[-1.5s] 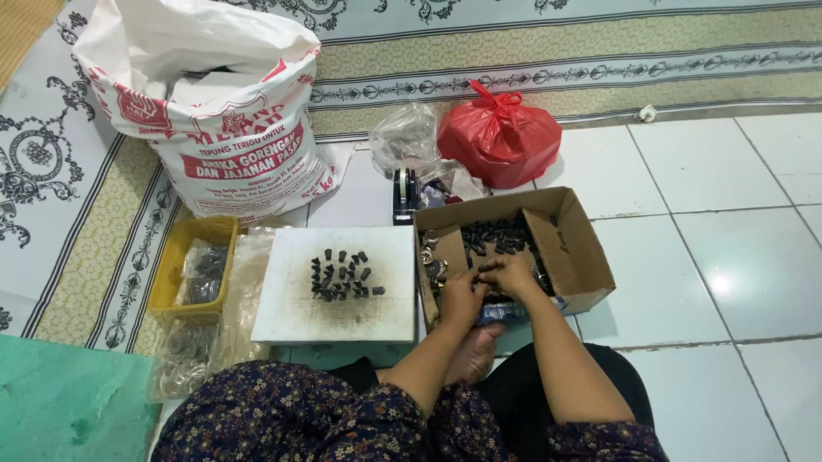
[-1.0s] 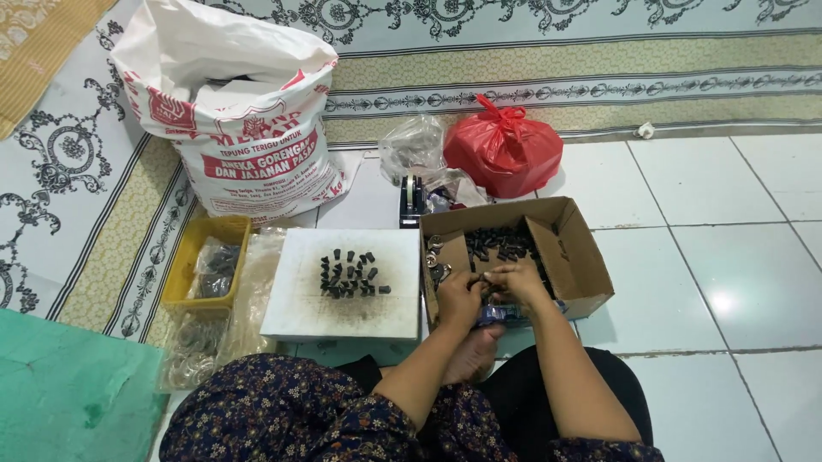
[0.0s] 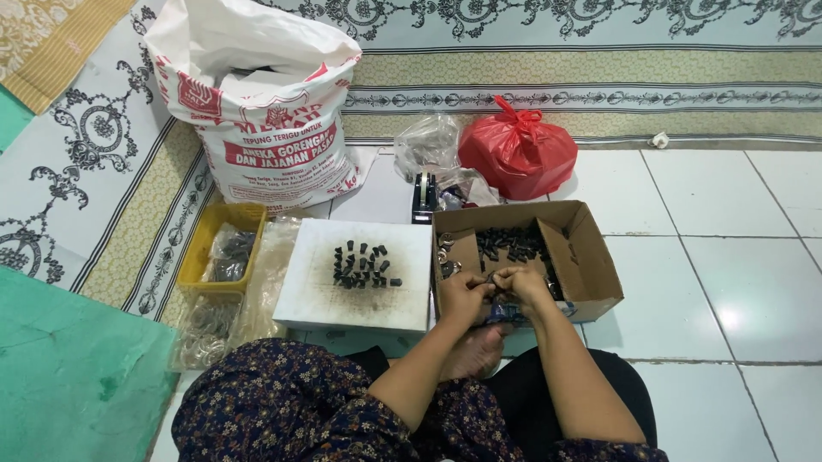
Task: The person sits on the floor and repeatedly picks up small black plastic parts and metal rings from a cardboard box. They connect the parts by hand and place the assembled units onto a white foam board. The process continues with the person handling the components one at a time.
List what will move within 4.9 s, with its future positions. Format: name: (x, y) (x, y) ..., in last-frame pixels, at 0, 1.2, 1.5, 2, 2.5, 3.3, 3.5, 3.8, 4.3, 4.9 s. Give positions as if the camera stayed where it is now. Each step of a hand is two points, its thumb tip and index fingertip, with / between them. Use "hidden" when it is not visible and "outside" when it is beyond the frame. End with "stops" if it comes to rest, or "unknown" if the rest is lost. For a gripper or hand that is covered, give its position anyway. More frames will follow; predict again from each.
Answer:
small black plastic cap: (483, 282) (437, 296) (433, 306) (435, 319) (431, 320) (387, 267) (392, 264) (384, 265) stops
dark tapered pin tool: (497, 278) (442, 286) (441, 302) (444, 314) (438, 314) (399, 269) (409, 270) (502, 258) (505, 261) (508, 263)
left hand: (491, 285)/(486, 282) (438, 293)/(437, 291) (434, 307)/(434, 303) (432, 319)/(432, 315) (431, 316)/(430, 315) (383, 277)/(389, 260) (388, 270)/(395, 255) (439, 270)/(444, 260) (490, 280)/(491, 283) (494, 272)/(494, 261)
right hand: (494, 282)/(491, 278) (441, 285)/(444, 281) (436, 306)/(438, 303) (435, 320)/(441, 314) (428, 322)/(431, 316) (394, 276)/(394, 272) (406, 275)/(400, 266) (503, 267)/(501, 259) (506, 277)/(509, 273) (502, 268)/(505, 262)

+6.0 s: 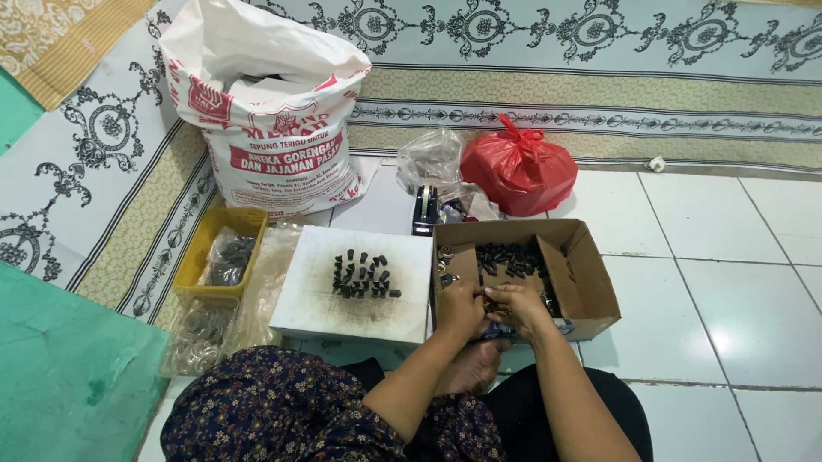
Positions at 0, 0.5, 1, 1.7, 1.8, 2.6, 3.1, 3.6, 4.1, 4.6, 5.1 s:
small black plastic cap: (479, 291) (476, 290) (448, 299) (442, 309) (443, 310) (444, 313) (412, 285) (395, 270) (392, 276) stops
dark tapered pin tool: (491, 294) (497, 275) (470, 283) (456, 308) (458, 309) (455, 309) (424, 279) (409, 274) (514, 268) (513, 273) (512, 277)
left hand: (479, 297)/(478, 296) (480, 295)/(477, 291) (458, 306)/(452, 298) (446, 315)/(443, 307) (447, 317)/(444, 309) (448, 321)/(444, 314) (409, 286)/(411, 280) (391, 280)/(397, 260) (464, 287)/(465, 277) (507, 298)/(504, 287) (497, 286)/(496, 278)
right hand: (485, 292)/(487, 292) (487, 277)/(490, 276) (462, 291)/(469, 279) (457, 311)/(450, 305) (457, 315)/(452, 306) (451, 318)/(453, 313) (421, 287)/(423, 276) (402, 280)/(401, 272) (516, 275)/(511, 266) (510, 282)/(507, 286) (507, 282)/(512, 279)

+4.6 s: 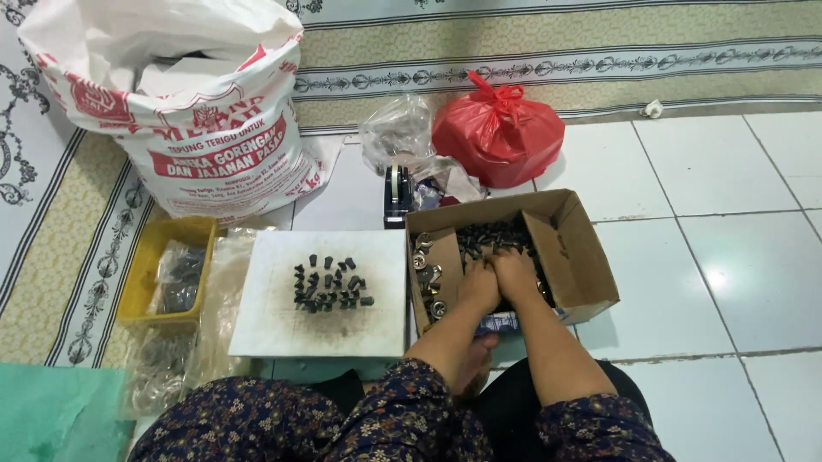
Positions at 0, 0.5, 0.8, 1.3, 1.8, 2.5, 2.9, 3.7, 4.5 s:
small black plastic cap: hidden hidden (468, 272) (451, 289) (440, 298) (401, 322) (401, 324) (420, 337) (389, 297)
dark tapered pin tool: (498, 256) (498, 259) (485, 264) (468, 278) (481, 265) (426, 301) (418, 316) (432, 323) (404, 289)
left hand: (494, 284)/(491, 271) (481, 274)/(480, 264) (472, 272)/(468, 271) (452, 289)/(447, 295) (456, 299)/(450, 297) (411, 326)/(407, 316) (407, 325)/(408, 316) (420, 337)/(420, 329) (393, 295)/(395, 290)
right hand: (496, 264)/(494, 269) (493, 265)/(498, 262) (476, 268)/(478, 266) (461, 278)/(464, 274) (481, 265)/(480, 261) (422, 313)/(423, 298) (416, 321)/(411, 310) (430, 336)/(429, 326) (397, 302)/(402, 288)

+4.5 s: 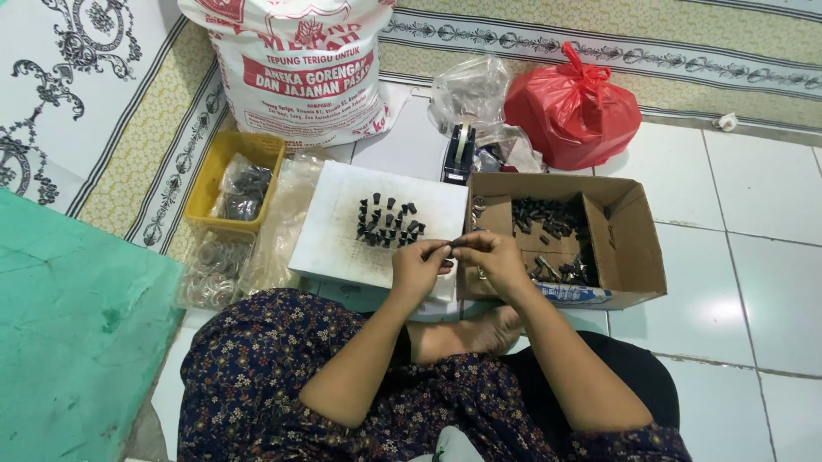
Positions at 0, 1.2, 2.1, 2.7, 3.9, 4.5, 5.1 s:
small black plastic cap: (448, 245) (419, 219) stops
small black plastic cap: hidden hidden (514, 242) (504, 246) (474, 254) (469, 267) (472, 279)
dark tapered pin tool: (460, 243) (534, 241) (526, 242) (521, 242) (492, 249) (484, 264) (487, 274)
left hand: (447, 246)/(448, 242) (504, 256)/(507, 252) (513, 250)/(509, 242) (507, 250)/(505, 244) (475, 260)/(475, 252) (470, 273)/(469, 264) (477, 284)/(472, 275)
right hand: (451, 253)/(457, 241) (533, 246)/(532, 239) (523, 249)/(525, 246) (514, 247)/(517, 245) (489, 250)/(488, 244) (484, 266)/(479, 263) (482, 285)/(485, 280)

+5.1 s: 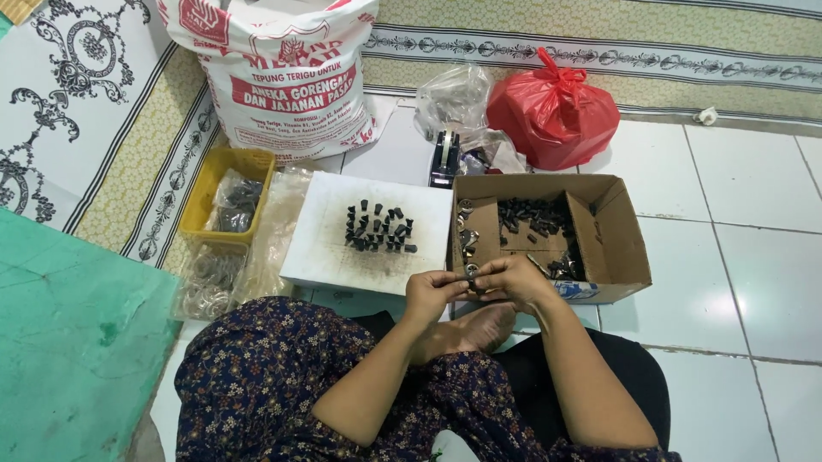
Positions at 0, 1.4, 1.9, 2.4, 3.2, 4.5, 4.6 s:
small black plastic cap: (462, 280) (401, 206) (415, 211) stops
dark tapered pin tool: (477, 273) (418, 213) (504, 214) hidden hidden (530, 241) (528, 242)
left hand: (468, 285)/(463, 276) (402, 210)/(407, 196) (464, 220)/(469, 207) (501, 272)/(502, 267) (503, 271)/(500, 264) (512, 257)/(507, 241) (515, 257)/(508, 245)
right hand: (472, 284)/(475, 280) (416, 216)/(414, 209) (499, 217)/(498, 208) (539, 274)/(539, 274) (521, 265)/(520, 266) (527, 247)/(527, 240) (522, 249)/(523, 243)

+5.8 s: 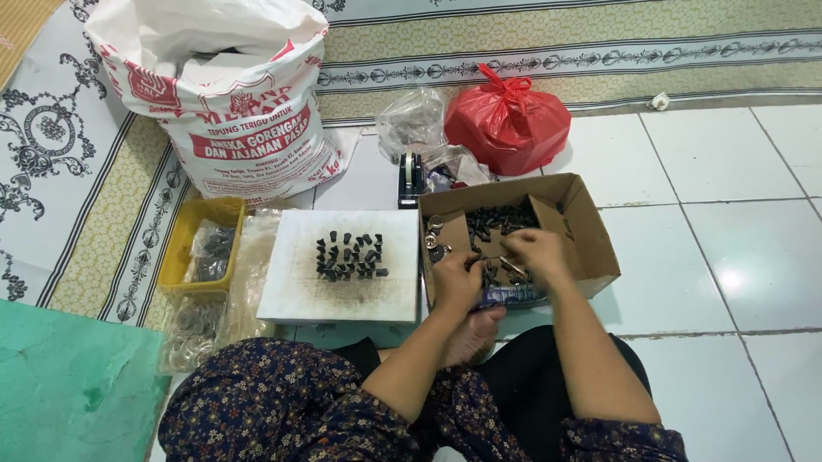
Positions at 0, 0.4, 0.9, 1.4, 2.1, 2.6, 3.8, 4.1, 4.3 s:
small black plastic cap: (473, 261) (469, 266) (468, 267) (464, 285) (460, 296) (428, 283) (386, 270) stops
dark tapered pin tool: (507, 239) (489, 247) (483, 259) (477, 278) (470, 289) (439, 277) (416, 261) (413, 265) (405, 265)
left hand: (479, 261)/(477, 258) (471, 271)/(468, 264) (468, 271)/(466, 265) (468, 291)/(466, 283) (462, 300)/(461, 292) (429, 286)/(429, 281) (390, 281)/(394, 272) (388, 279)/(390, 276) (389, 278)/(388, 275)
right hand: (503, 242)/(506, 239) (483, 249)/(484, 241) (476, 259)/(479, 257) (473, 282)/(472, 277) (463, 298)/(462, 294) (435, 288)/(434, 277) (410, 265)/(409, 257) (409, 270)/(406, 260) (402, 270)/(398, 259)

